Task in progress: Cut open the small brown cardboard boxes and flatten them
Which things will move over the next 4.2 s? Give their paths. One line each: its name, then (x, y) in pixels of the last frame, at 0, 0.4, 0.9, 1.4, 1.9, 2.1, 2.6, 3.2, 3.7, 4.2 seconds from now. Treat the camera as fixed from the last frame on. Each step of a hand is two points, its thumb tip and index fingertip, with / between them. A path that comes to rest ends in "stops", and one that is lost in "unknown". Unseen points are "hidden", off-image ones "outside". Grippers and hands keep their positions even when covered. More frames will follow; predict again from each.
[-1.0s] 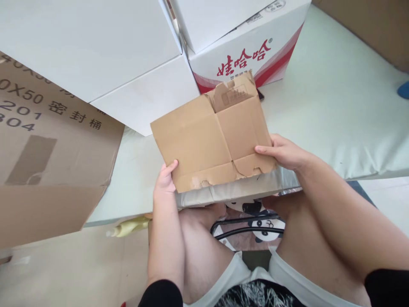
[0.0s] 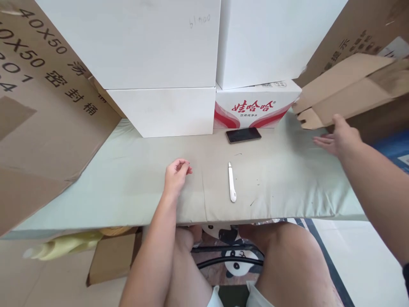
small brown cardboard box: (351, 90) (309, 107) stops
small brown cardboard box: hidden (103, 97) (103, 97) (89, 120) (67, 158) (167, 181) (205, 173) (216, 168) (217, 175) (214, 175)
left hand: (190, 162)/(188, 165) (176, 161)/(177, 159) (135, 165)/(139, 162) (121, 165)/(125, 165) (52, 201)/(53, 201) (85, 172)/(97, 167) (169, 164)/(176, 142) (175, 159)/(173, 167) (181, 165)/(180, 157) (184, 168)/(171, 165)
right hand: (322, 117)/(327, 133) (222, 148)/(220, 148) (97, 132)/(88, 130) unknown

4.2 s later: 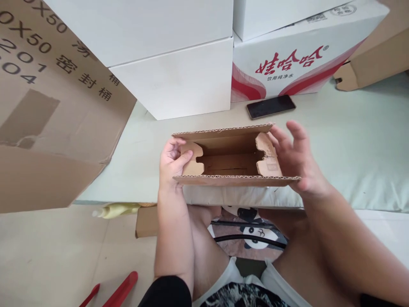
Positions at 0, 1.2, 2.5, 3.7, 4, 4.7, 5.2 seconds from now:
small brown cardboard box: (229, 159) (229, 154) (246, 139) (235, 164) (242, 166) (240, 168) (236, 168)
white utility knife: (261, 177) (261, 177) (261, 177) (271, 149) (306, 135) (308, 190) (283, 183)
left hand: (195, 151)/(181, 147) (205, 181)/(201, 150) (218, 151)/(213, 156) (220, 157)/(222, 144) (228, 160)/(231, 146) (234, 163)/(230, 141) (234, 163)/(231, 147)
right hand: (284, 167)/(281, 121) (286, 138)/(265, 130) (264, 148)/(258, 120) (271, 141)/(274, 126) (300, 135)/(306, 117) (256, 164)/(259, 152) (247, 166)/(247, 161)

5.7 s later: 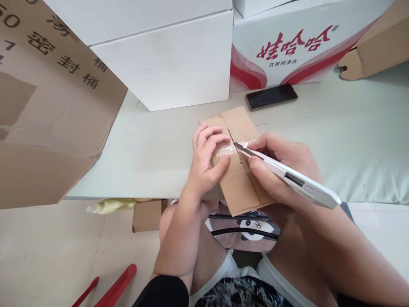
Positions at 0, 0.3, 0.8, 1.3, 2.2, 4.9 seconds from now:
small brown cardboard box: (235, 160) (236, 160) (238, 160) (242, 161) (246, 157) (247, 150)
white utility knife: (289, 177) (278, 178) (293, 179) (339, 175) hidden hidden
left hand: (232, 156)/(230, 142) (232, 156)/(231, 144) (232, 156)/(230, 144) (224, 155)/(235, 142) (273, 206)/(266, 186) (204, 154)/(204, 143)
right hand: (250, 159)/(246, 157) (245, 161)/(243, 156) (251, 162)/(249, 161) (274, 160)/(274, 163) (252, 154)/(251, 136) (316, 110)/(297, 116)

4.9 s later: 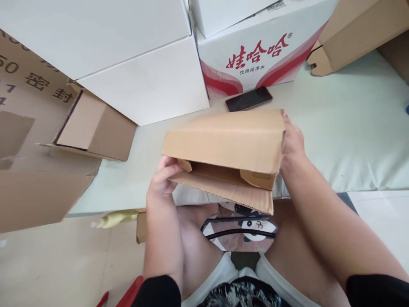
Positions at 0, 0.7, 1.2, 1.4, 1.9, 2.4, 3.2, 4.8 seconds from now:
small brown cardboard box: (222, 156) (194, 139) (225, 129) (230, 131) (239, 123) (227, 130) (178, 98) (266, 80)
left hand: (180, 164)/(183, 154) (182, 145)/(156, 137) (198, 165)/(186, 136) (203, 167)/(199, 141) (209, 162)/(208, 151) (176, 146)/(146, 141) (175, 144)/(176, 139) (202, 152)/(212, 157)
right hand: (280, 112)/(268, 118) (227, 158)/(230, 125) (238, 138)/(245, 125) (247, 135)/(248, 130) (265, 123)/(262, 121) (282, 118)/(263, 121) (223, 156)/(230, 141) unknown

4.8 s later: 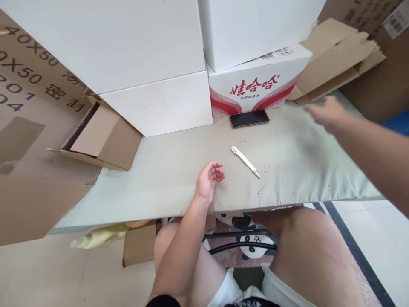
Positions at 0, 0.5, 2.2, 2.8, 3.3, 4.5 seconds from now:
small brown cardboard box: (102, 136) (102, 136) (210, 192) (211, 191) (218, 187) (206, 163)
left hand: (212, 161)/(220, 167) (129, 171)/(143, 175) (186, 166)/(172, 153) (186, 167)/(170, 150) (196, 168)/(180, 150) unknown

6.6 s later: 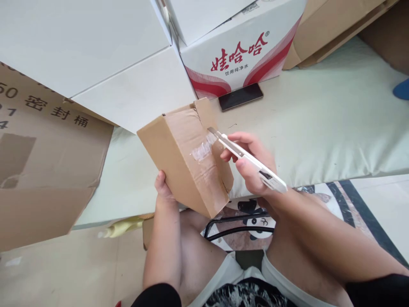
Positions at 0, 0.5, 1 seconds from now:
white utility knife: (249, 160) (239, 169) (231, 178)
right hand: (232, 164)/(227, 140) (224, 169)/(211, 157) (218, 176)/(205, 163)

